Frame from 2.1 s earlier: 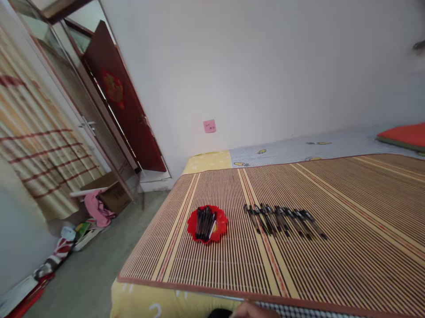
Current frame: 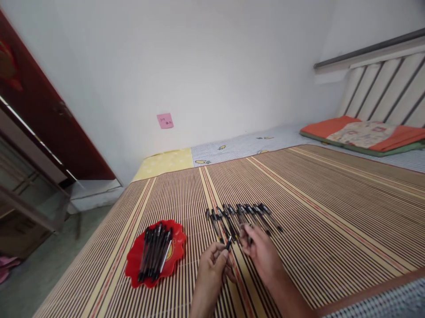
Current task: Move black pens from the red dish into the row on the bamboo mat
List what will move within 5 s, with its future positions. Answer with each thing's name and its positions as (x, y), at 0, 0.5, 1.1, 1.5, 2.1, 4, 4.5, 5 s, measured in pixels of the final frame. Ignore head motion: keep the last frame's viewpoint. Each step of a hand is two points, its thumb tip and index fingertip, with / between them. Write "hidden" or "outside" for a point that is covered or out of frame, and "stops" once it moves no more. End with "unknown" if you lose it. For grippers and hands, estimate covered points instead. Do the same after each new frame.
black capped pen: (226, 250) (227, 250) (230, 256) (229, 258) (231, 259) (204, 254) stops
left hand: (232, 247)/(230, 255) (234, 248)/(231, 258) (232, 245)/(235, 259) (233, 245)/(233, 259) (237, 252)/(235, 266) (204, 236)/(201, 233) (203, 237)/(199, 234) unknown
right hand: (244, 224)/(243, 231) (231, 235)/(236, 244) (232, 236)/(234, 243) (232, 235)/(233, 241) (238, 228)/(240, 234) (207, 222)/(207, 217) (211, 213)/(208, 212) (212, 215)/(209, 217)

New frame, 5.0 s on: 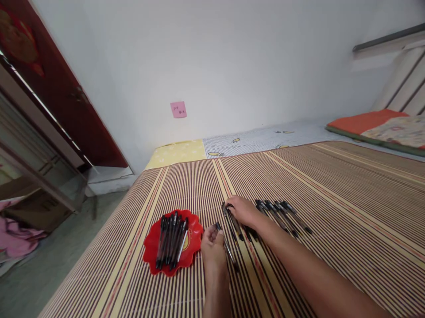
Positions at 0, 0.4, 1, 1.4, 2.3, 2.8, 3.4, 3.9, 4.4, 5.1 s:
black capped pen: (226, 246) (226, 244) (225, 233) (227, 231) (227, 221) stops
black capped pen: hidden hidden hidden hidden (178, 243) (189, 238) (208, 229) (250, 238) (250, 242) (248, 244)
right hand: (230, 208)/(225, 210) (225, 241)/(225, 238) (233, 203)/(231, 210) (215, 203)/(215, 203) (211, 212)/(207, 206) unknown

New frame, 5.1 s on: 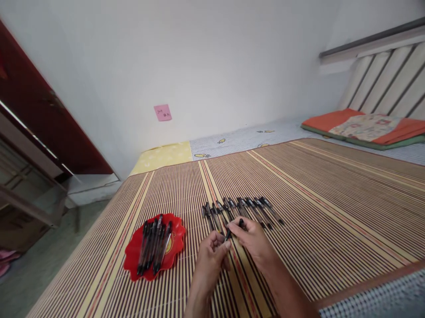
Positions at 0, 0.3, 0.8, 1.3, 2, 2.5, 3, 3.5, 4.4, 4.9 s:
black capped pen: (224, 242) (225, 250) (223, 252) (222, 247) (224, 259) (211, 246) (212, 245) (212, 245) (215, 245) (216, 246)
left hand: (233, 239)/(225, 247) (228, 238)/(234, 254) (228, 234)/(228, 245) (231, 237)/(227, 247) (229, 236)/(233, 249) (226, 235)/(225, 238) (230, 239)/(224, 244) (227, 239)/(223, 243) (235, 240)/(226, 241) (206, 224)/(217, 223)
right hand: (228, 223)/(233, 231) (229, 224)/(229, 230) (227, 226)/(227, 231) (227, 225)/(227, 230) (228, 225)/(227, 222) (250, 210)/(251, 208) (245, 215)/(246, 215) (240, 219)/(244, 220) (238, 214)/(241, 217) (212, 231)/(211, 230)

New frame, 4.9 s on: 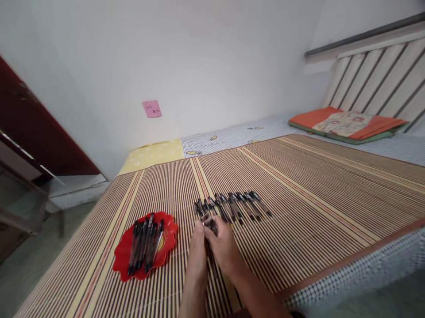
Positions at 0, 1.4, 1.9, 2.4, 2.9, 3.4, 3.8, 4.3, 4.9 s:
black capped pen: (208, 240) (269, 199) (268, 194) (269, 198) (267, 197) (264, 200) (266, 200) stops
right hand: (204, 227)/(203, 226) (260, 192)/(261, 194) (256, 186)/(258, 187) (257, 187)/(261, 191) (257, 191)/(260, 194) (251, 188)/(251, 187) (253, 188)/(257, 191) (253, 186)/(257, 187) (258, 189)/(259, 193)

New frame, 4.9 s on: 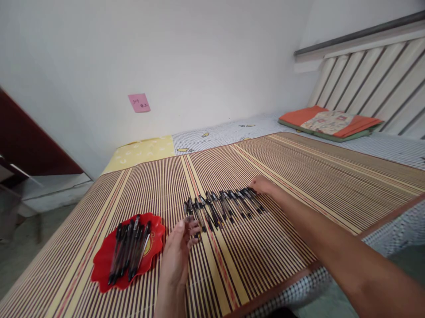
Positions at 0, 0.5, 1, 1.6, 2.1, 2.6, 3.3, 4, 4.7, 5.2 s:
black capped pen: hidden hidden (139, 247) (139, 247) (141, 247) (166, 227) (204, 251) (196, 243) stops
left hand: (184, 220)/(192, 218) (156, 222)/(184, 208) (184, 223)/(184, 214) (144, 250)/(142, 251) (142, 251)/(139, 252) (167, 236)/(161, 240) (211, 252)/(203, 256) (202, 246)/(194, 253) (205, 235)/(199, 244) (204, 235)/(198, 244)
right hand: (248, 186)/(250, 190) (231, 198)/(220, 204) (158, 266)/(150, 238) (192, 250)/(173, 260) (197, 238)/(180, 253) (201, 226)/(189, 235) (216, 209)/(216, 220) (201, 224)/(206, 232) (201, 225)/(202, 230) (201, 226)/(201, 230)

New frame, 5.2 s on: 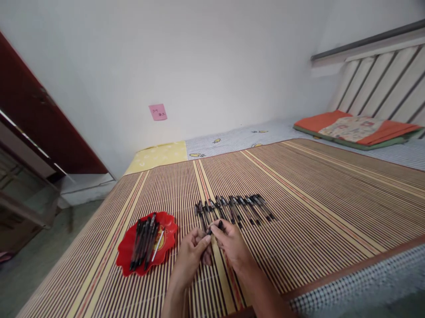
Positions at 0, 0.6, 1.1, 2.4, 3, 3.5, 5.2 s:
black capped pen: (205, 238) (205, 260) (197, 249) (211, 251) (257, 217) (273, 204) (277, 201)
left hand: (213, 234)/(207, 243) (214, 236)/(216, 254) (214, 245)/(210, 258) (199, 223)/(210, 223) (194, 218)/(203, 211) (191, 218)/(202, 217) (184, 218)/(196, 218)
right hand: (210, 226)/(210, 230) (217, 222)/(215, 224) (249, 205)/(251, 211) (209, 226)/(209, 229) (253, 202)/(254, 209) (262, 194)/(265, 194) (270, 189)/(267, 190)

